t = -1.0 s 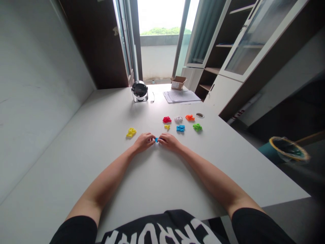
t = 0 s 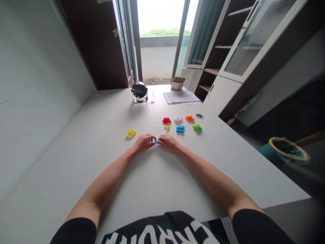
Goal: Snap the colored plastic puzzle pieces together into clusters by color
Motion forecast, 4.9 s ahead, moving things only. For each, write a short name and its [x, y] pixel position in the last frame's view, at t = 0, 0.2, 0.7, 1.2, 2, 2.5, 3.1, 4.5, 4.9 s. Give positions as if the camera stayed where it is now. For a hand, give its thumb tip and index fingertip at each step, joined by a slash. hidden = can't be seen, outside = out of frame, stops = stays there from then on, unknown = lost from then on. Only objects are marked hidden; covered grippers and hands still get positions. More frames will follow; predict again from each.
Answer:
blue plastic toy bolt with nut: [157, 142] [157, 142] [157, 142] [157, 141] [158, 139] [156, 139] [155, 139] [156, 140] [167, 129]
left hand: [154, 143]/[157, 141] [154, 143]/[156, 142] [155, 144]/[156, 144] [155, 144]/[157, 141] [155, 141]/[156, 140] [154, 142]/[155, 139] [154, 142]/[157, 136] [153, 137]/[153, 144] [149, 134]/[151, 135]
right hand: [158, 142]/[158, 144] [158, 142]/[158, 144] [159, 141]/[161, 141] [159, 140]/[162, 142] [161, 141]/[158, 139] [160, 139]/[158, 140] [160, 139]/[160, 142] [159, 141]/[156, 139] [170, 131]/[170, 129]

